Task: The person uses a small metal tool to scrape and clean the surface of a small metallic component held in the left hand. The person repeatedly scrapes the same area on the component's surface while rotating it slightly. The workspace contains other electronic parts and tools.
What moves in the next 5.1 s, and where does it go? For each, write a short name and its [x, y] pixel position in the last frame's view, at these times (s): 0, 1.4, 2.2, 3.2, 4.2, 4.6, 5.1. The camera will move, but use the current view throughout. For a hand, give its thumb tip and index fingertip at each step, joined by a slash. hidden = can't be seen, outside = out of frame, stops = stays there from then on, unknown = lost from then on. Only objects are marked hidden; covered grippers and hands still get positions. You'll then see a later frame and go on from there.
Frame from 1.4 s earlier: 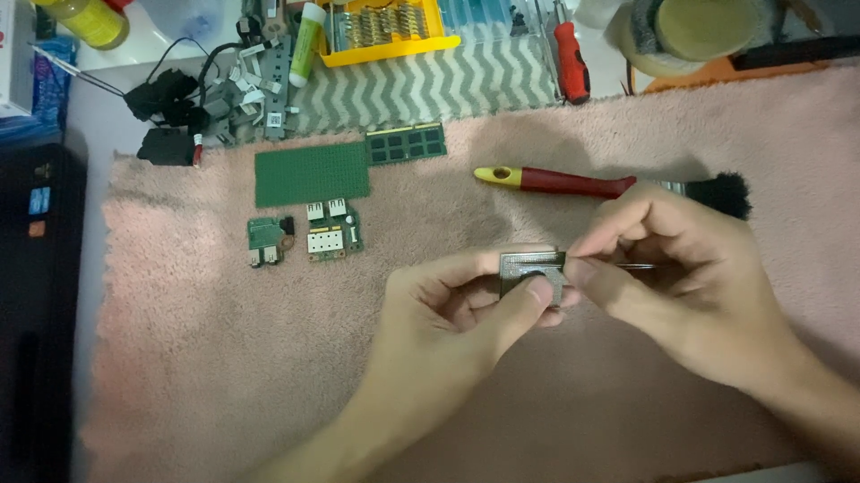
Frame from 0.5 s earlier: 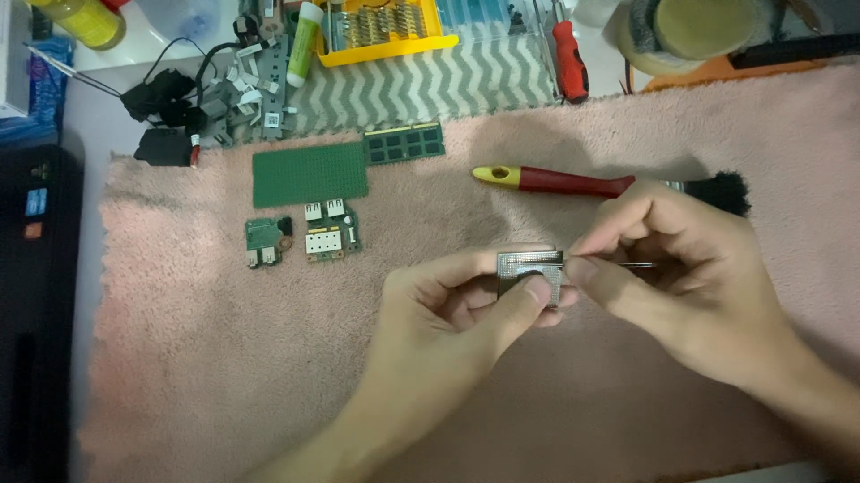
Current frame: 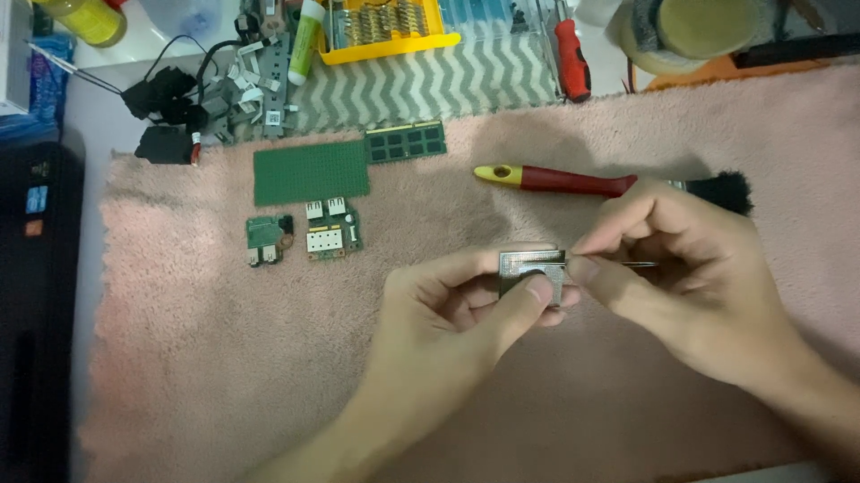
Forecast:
small square metallic chip: [531, 275] [527, 275] [519, 273] [513, 269] [508, 266] stops
thin metal scraping tool: [590, 262] [590, 261] [596, 258] [602, 253] [609, 250] stops
left hand: [550, 288]/[564, 274] [547, 287]/[557, 267] [537, 282]/[553, 262] [530, 277]/[540, 252] [524, 273]/[535, 251] stops
right hand: [575, 267]/[579, 262] [580, 262]/[588, 260] [583, 259]/[594, 256] [594, 252]/[609, 251] [601, 244]/[616, 245] [605, 245]/[622, 246] [604, 242]/[623, 248]

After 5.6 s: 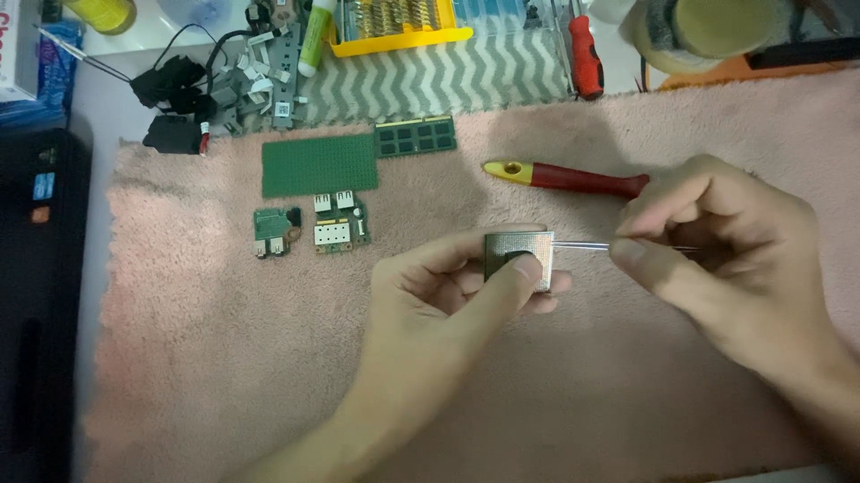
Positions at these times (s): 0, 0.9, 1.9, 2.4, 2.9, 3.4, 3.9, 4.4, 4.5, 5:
small square metallic chip: [519, 260] [517, 260] [525, 265] [525, 267] [543, 278] [558, 286] [574, 303] stops
thin metal scraping tool: [623, 246] [631, 243] [633, 246] [634, 247] [607, 266] [598, 284] [618, 299] [618, 295] stops
left hand: [535, 265]/[550, 244] [532, 266]/[545, 244] [541, 270]/[555, 248] [543, 271]/[557, 255] [562, 289]/[579, 283] [576, 307]/[592, 276] [571, 314]/[601, 294] [562, 303]/[590, 287] [557, 294]/[589, 289] [548, 284]/[591, 289]
right hand: [616, 242]/[635, 246] [622, 236]/[611, 232] [618, 239]/[609, 237] [618, 241]/[612, 235] [602, 266]/[653, 279] [586, 287]/[638, 293] [596, 316]/[656, 315] [596, 308]/[653, 310] stops

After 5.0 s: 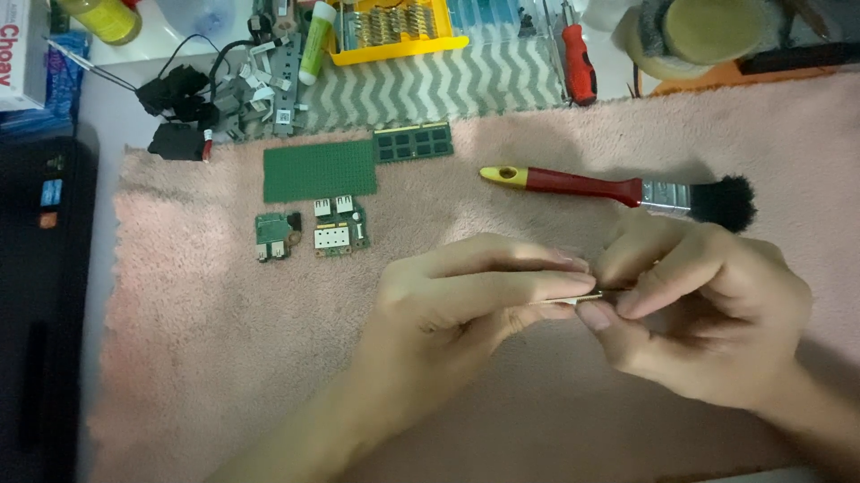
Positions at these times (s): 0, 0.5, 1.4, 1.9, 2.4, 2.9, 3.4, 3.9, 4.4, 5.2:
small square metallic chip: [564, 299] [563, 295] [561, 290] [556, 287] [535, 265] [527, 264] [524, 268] [525, 264] [508, 251] [520, 254]
thin metal scraping tool: [610, 294] [608, 291] [603, 284] [601, 281] [602, 266] [580, 258] [582, 259] [587, 249] [614, 233] [639, 239]
left hand: [542, 287]/[582, 291] [540, 289]/[574, 291] [556, 297]/[578, 279] [552, 292]/[579, 273] [550, 284]/[569, 259] [540, 273]/[558, 248] [545, 273]/[558, 251] [540, 275]/[557, 255] [526, 261]/[540, 245] [531, 265]/[557, 212]
right hand: [586, 309]/[638, 311] [585, 303]/[631, 308] [580, 297]/[624, 298] [583, 294]/[626, 294] [572, 271]/[578, 250] [571, 274]/[579, 263] [564, 272]/[577, 266] [585, 253]/[622, 263] [617, 234]/[659, 251] [642, 233]/[689, 247]

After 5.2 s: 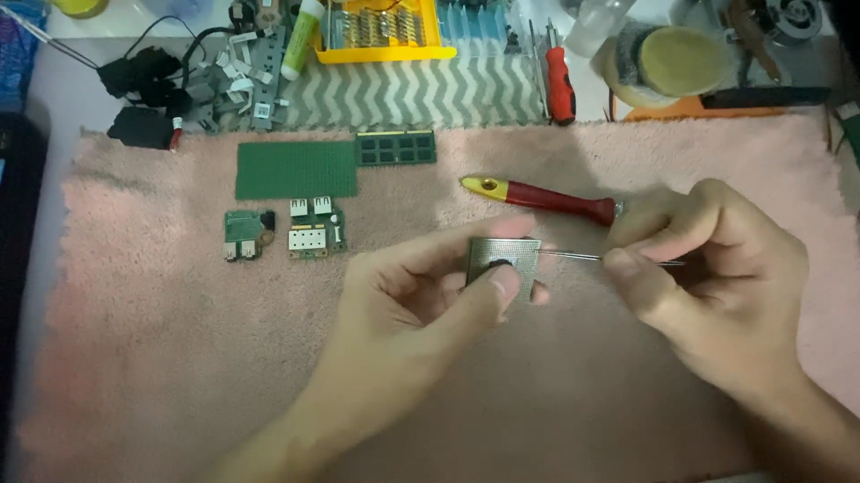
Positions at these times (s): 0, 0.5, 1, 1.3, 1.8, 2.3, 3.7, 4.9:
small square metallic chip: [503, 267] [499, 265] [504, 268] [511, 274] [521, 283] [530, 282] [530, 299] [525, 285]
thin metal scraping tool: [611, 258] [611, 258] [609, 259] [599, 264] [591, 275] [576, 284] [570, 295] [587, 300]
left hand: [513, 278]/[539, 227] [510, 277]/[532, 231] [514, 282]/[537, 229] [522, 290]/[544, 237] [531, 301]/[553, 245] [538, 307]/[558, 263] [540, 310]/[551, 287] [539, 307]/[552, 277]
right hand: [614, 252]/[658, 268] [616, 252]/[663, 267] [610, 254]/[658, 269] [603, 263]/[651, 275] [589, 273]/[633, 284] [562, 297]/[598, 299] [558, 307]/[592, 313] [557, 304]/[590, 281]

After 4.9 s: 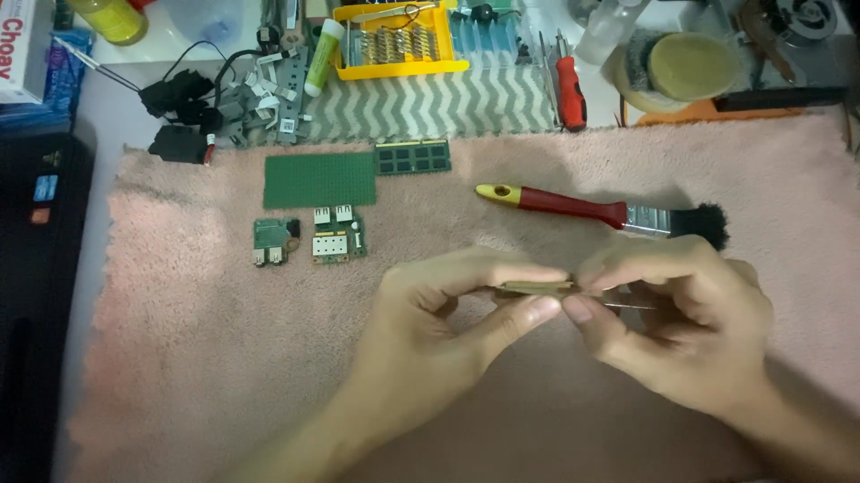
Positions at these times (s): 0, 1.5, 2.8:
small square metallic chip: [536, 287] [519, 277] [510, 269]
thin metal scraping tool: [598, 302] [594, 266] [615, 259]
left hand: [551, 308]/[562, 279] [535, 292]/[545, 253] [525, 277]/[537, 247]
right hand: [569, 305]/[601, 283] [587, 262]/[577, 262] [615, 249]/[603, 252]

